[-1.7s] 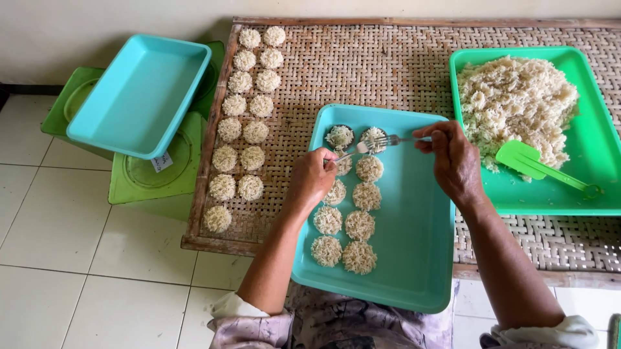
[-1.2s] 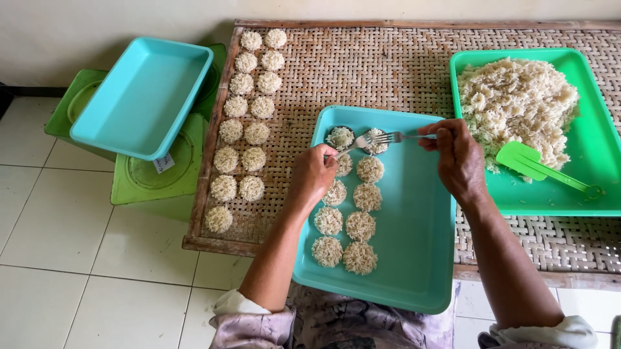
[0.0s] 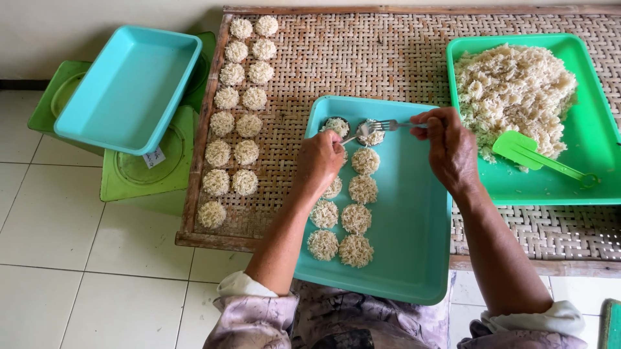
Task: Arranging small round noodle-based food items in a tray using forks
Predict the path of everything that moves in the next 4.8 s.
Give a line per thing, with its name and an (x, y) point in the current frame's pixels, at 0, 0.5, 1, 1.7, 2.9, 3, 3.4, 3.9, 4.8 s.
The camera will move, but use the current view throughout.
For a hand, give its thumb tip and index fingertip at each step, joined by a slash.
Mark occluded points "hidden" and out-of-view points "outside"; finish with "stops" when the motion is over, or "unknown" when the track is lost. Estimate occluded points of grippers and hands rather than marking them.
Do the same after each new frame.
large metal fork: (403, 125) (408, 115) (391, 123) (386, 125) (344, 116) (347, 118) (360, 119) (366, 114) (372, 109)
small metal fork: (350, 139) (340, 138) (333, 144) (306, 142) (298, 140) (300, 141) (315, 140) (318, 136) (323, 135)
left hand: (338, 147)/(339, 144) (325, 149)/(327, 145) (323, 151)/(325, 147) (289, 155)/(293, 152) (283, 156)/(287, 150) (285, 157)/(289, 151) (302, 155)/(305, 152) (303, 149)/(308, 146) (312, 147)/(316, 144)
right hand: (432, 119)/(422, 124) (439, 111)/(429, 116) (419, 115)/(411, 120) (420, 112)/(411, 118) (359, 103)/(353, 106) (365, 103)/(360, 106) (388, 104)/(379, 108) (390, 104)/(384, 108) (395, 101)/(388, 105)

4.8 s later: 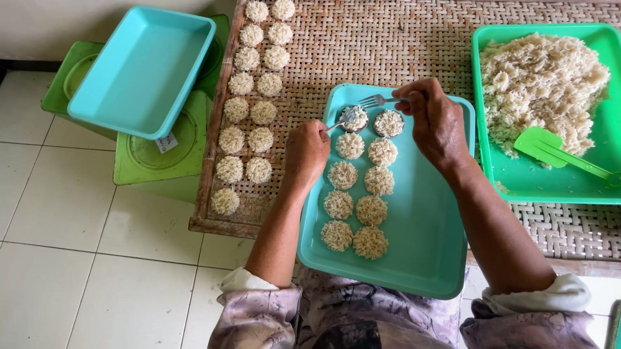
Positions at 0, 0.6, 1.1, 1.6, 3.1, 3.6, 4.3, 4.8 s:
large metal fork: (389, 100) (380, 105) (378, 102) (374, 103) (390, 101) (383, 99) (383, 107) (383, 115)
left hand: (324, 137)/(327, 135) (321, 136)/(324, 133) (312, 139)/(316, 136) (313, 137)/(318, 132) (312, 142)/(314, 137) (317, 136)/(318, 133) (316, 140)/(320, 136) (320, 142)/(325, 138)
right hand: (413, 91)/(406, 96) (403, 97)/(396, 99) (402, 91)/(394, 96) (395, 83)/(389, 90) (426, 77)/(421, 84) (409, 82)/(406, 87) (411, 88)/(403, 95) (403, 102)/(395, 108)

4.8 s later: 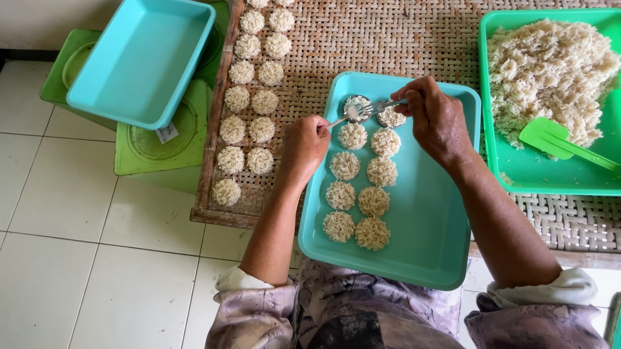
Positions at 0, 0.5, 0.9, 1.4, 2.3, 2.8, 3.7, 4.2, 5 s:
large metal fork: (390, 104) (395, 96) (392, 96) (384, 98) (393, 88) (390, 87) (459, 99) (602, 105) (582, 91)
small metal fork: (340, 120) (324, 114) (330, 116) (321, 111) (333, 125) (329, 117) (361, 120) (378, 121) (376, 123)
left hand: (325, 132)/(330, 128) (308, 128)/(311, 123) (314, 128)/(317, 123) (302, 125)/(306, 120) (317, 138)/(320, 132) (315, 132)/(316, 125) (343, 132)/(349, 126) (360, 134)/(361, 125) (357, 137)/(362, 131)
right hand: (411, 90)/(403, 96) (423, 83)/(414, 89) (424, 82)/(414, 89) (413, 82)/(404, 85) (425, 66)/(419, 74) (415, 68)/(410, 75) (505, 88)/(495, 90) outside outside

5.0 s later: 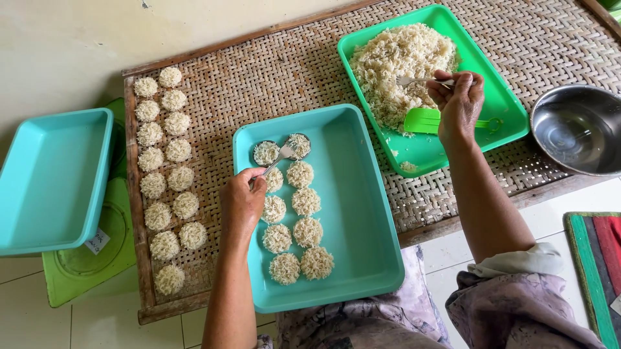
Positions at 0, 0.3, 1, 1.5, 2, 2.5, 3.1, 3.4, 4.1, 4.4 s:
large metal fork: (427, 80) (432, 75) (318, 128) (272, 137) (268, 133) (321, 108) (425, 84) (426, 82) (449, 83) (435, 82)
small metal fork: (275, 162) (271, 165) (249, 163) (239, 169) (244, 172) (245, 172) (253, 168) stops
left hand: (261, 181)/(266, 173) (256, 181)/(262, 173) (238, 179)/(237, 165) (227, 188)/(229, 177) (235, 188)/(236, 182) (233, 190)/(235, 182) (240, 187)/(241, 179) stops
right hand: (474, 75)/(461, 76) (491, 71)/(476, 74) (359, 102)/(350, 109) (293, 116)/(286, 122) (283, 113)/(285, 121) (359, 88)/(347, 94) (463, 68)/(457, 71) (471, 75)/(462, 77) (495, 70)/(488, 72) (480, 79)/(473, 81)

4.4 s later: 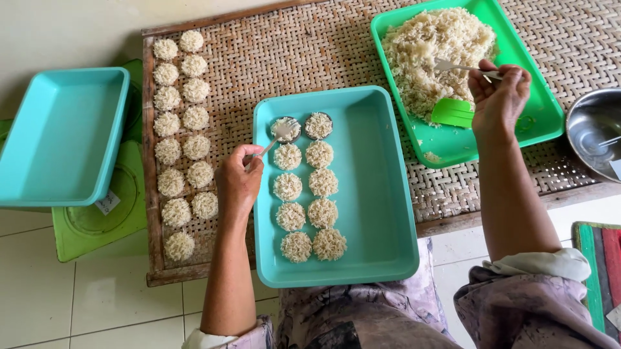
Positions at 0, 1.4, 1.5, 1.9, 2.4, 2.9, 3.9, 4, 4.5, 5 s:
large metal fork: (468, 68) (331, 111) (334, 108) (342, 98) (338, 111) (342, 113) (327, 107) (328, 106) (324, 111) (344, 108)
small metal fork: (272, 143) (294, 138) (293, 137) (287, 139) (286, 144) (281, 136) (282, 137) (282, 137) (279, 142) (285, 140)
left hand: (258, 161)/(260, 153) (283, 155)/(283, 147) (283, 155)/(283, 147) (275, 157)/(274, 149) (275, 161)/(276, 154) (266, 156)/(272, 146) (270, 154)/(269, 146) (270, 156)/(269, 147) (269, 164)/(268, 155) (275, 160)/(274, 151)
right hand: (518, 68)/(509, 69) (348, 100)/(346, 107) (350, 96)/(351, 101) (376, 79)/(373, 82) (371, 88)/(369, 94) (373, 89)/(370, 97) (344, 86)/(342, 93) (346, 85)/(345, 90) (340, 94)/(341, 98) (373, 86)/(371, 94)

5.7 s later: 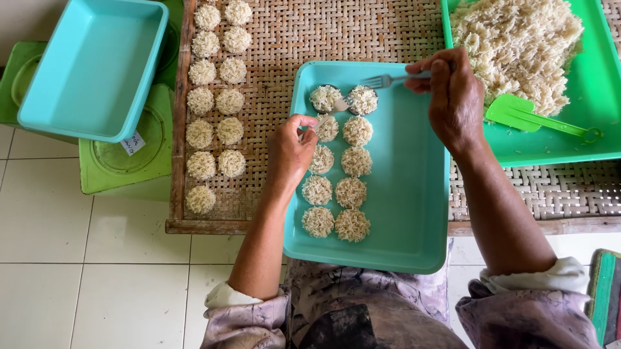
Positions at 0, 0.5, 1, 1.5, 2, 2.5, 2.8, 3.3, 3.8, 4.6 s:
large metal fork: (400, 79) (401, 80) (393, 89) (400, 85) (408, 91) (391, 92) (364, 85) (358, 85) (349, 94) (332, 91)
small metal fork: (329, 113) (335, 110) (330, 116) (334, 110) (326, 113) (326, 114) (290, 109) (297, 120) (297, 120) (284, 117)
left hand: (313, 133)/(314, 124) (323, 128)/(323, 118) (317, 134)/(317, 125) (323, 126)/(323, 115) (311, 127)/(312, 119) (313, 133)/(313, 124) (278, 128)/(277, 118) (285, 137)/(284, 130) (284, 138)/(283, 129) (271, 137)/(270, 127)
right hand: (438, 61)/(432, 66) (433, 64)/(427, 71) (417, 80)/(415, 85) (425, 74)/(423, 80) (442, 80)/(439, 86) (427, 83)/(423, 89) (393, 76)/(394, 75) (382, 64)/(383, 70) (375, 80)/(374, 84) (349, 76)/(348, 82)

